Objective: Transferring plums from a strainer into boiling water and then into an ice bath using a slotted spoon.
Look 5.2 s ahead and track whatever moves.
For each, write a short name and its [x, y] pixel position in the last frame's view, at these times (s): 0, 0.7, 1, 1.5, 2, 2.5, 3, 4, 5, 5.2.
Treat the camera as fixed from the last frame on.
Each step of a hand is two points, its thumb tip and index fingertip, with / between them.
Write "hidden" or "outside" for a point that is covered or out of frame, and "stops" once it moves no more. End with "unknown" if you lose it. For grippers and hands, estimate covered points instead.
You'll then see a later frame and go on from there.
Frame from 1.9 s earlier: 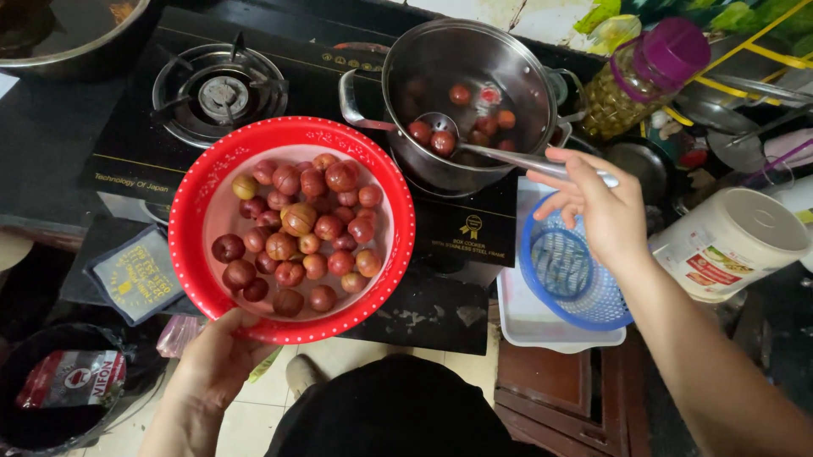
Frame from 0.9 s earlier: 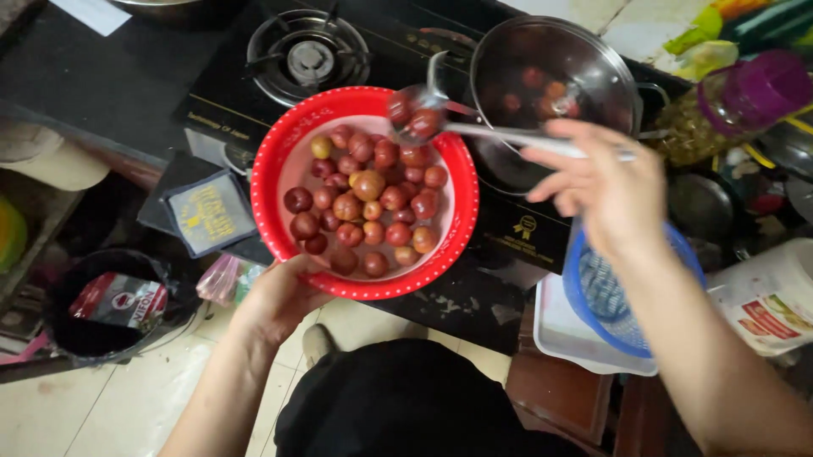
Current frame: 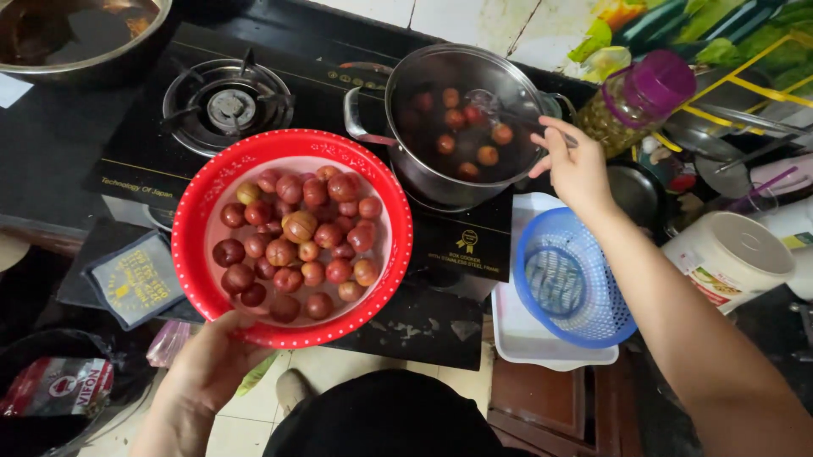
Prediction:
metal slotted spoon: [521, 121] [479, 161] [486, 171] [482, 177] [510, 158] [412, 235] [533, 127] [517, 166] [453, 201] [533, 111]
single orange-red plum: hidden hidden hidden hidden hidden hidden hidden [438, 156] [354, 280] [358, 284]
right hand: [549, 131]/[541, 120] [517, 166]/[499, 159] [530, 180]/[510, 171] [520, 192]/[502, 179] [577, 160]/[552, 152] [468, 257]/[449, 234] [554, 140]/[550, 127] [571, 170]/[550, 162] [517, 219]/[494, 197] [580, 140]/[569, 119]

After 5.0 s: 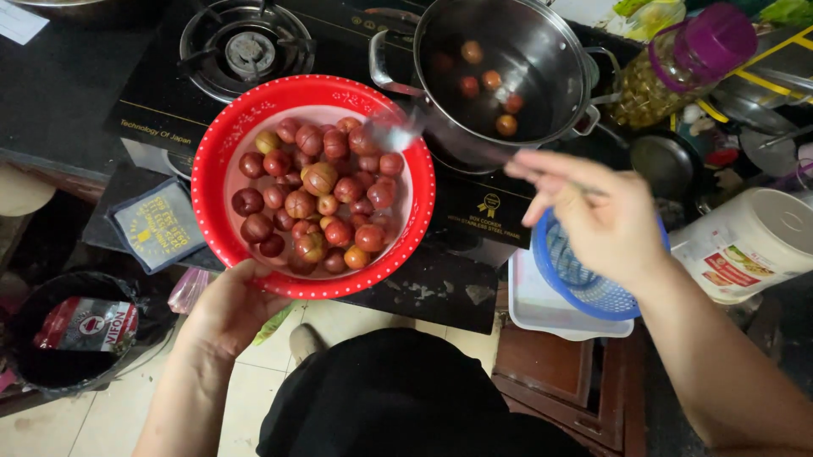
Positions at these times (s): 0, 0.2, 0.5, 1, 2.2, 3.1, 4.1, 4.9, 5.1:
metal slotted spoon: [483, 155] [579, 60] [581, 103] [555, 125] [542, 93] [572, 63] [508, 113] [509, 129] [535, 119]
right hand: [552, 178]/[528, 153] [629, 96]/[619, 72] [619, 100]/[607, 90] [615, 106]/[592, 111] [639, 88]/[612, 83] [597, 76]/[591, 63] [527, 94]/[513, 91] [562, 138]/[543, 130] [605, 119]/[581, 114]

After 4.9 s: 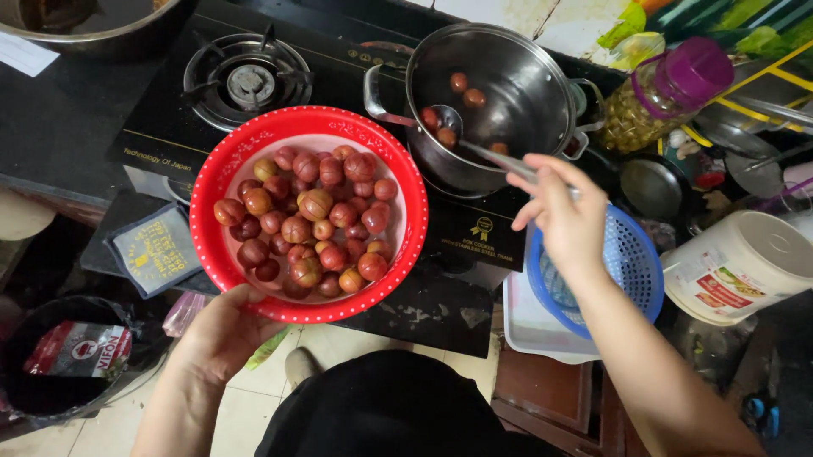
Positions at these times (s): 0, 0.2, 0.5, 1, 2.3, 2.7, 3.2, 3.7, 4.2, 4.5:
metal slotted spoon: [498, 159] [522, 148] [514, 140] [469, 100] [499, 136] [497, 139] [525, 133] [381, 155] [561, 117] [546, 152]
scoop of red plums: [438, 127] [447, 120] [424, 114] hidden hidden hidden hidden hidden hidden hidden
pair of orange plums: hidden hidden hidden hidden [440, 113] [442, 111] [449, 107] [307, 157] hidden hidden
left hand: [261, 290]/[282, 277] [263, 289]/[282, 278] [263, 287]/[282, 276] [263, 290]/[277, 286] [259, 290]/[278, 277] [258, 290]/[278, 277] [257, 287]/[276, 276] [260, 285]/[280, 276] [250, 292]/[270, 282] [248, 293]/[263, 273]
right hand: [548, 167]/[530, 159] [588, 149]/[566, 144] [586, 141]/[561, 135] [516, 153]/[508, 124] [549, 131]/[528, 125] [539, 144]/[520, 137] [586, 129]/[562, 121] [433, 184]/[419, 166] [601, 120]/[592, 106] [591, 137]/[571, 138]

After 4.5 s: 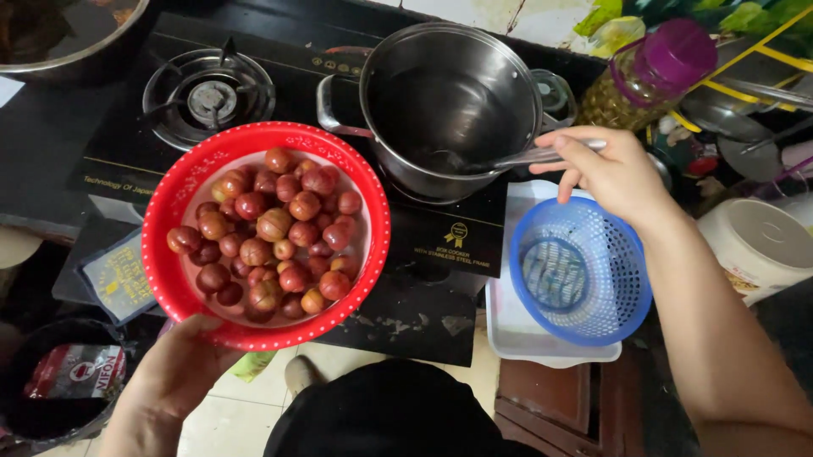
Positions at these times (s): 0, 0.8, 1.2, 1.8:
red plastic basin of plums: [267, 236] [263, 238] [274, 233] [277, 251]
metal slotted spoon: [514, 159] [508, 147] [429, 161] [546, 126]
single orange-red plum: [334, 284] [328, 287] [336, 284] [349, 292]
single orange-red plum: hidden [420, 152] [336, 175] hidden
left hand: [216, 321]/[234, 297] [216, 318]/[230, 304] [241, 311]/[249, 288] [257, 337]/[266, 321]
right hand: [558, 142]/[540, 143] [570, 132]/[548, 133] [497, 166]/[476, 156] [588, 156]/[582, 131]

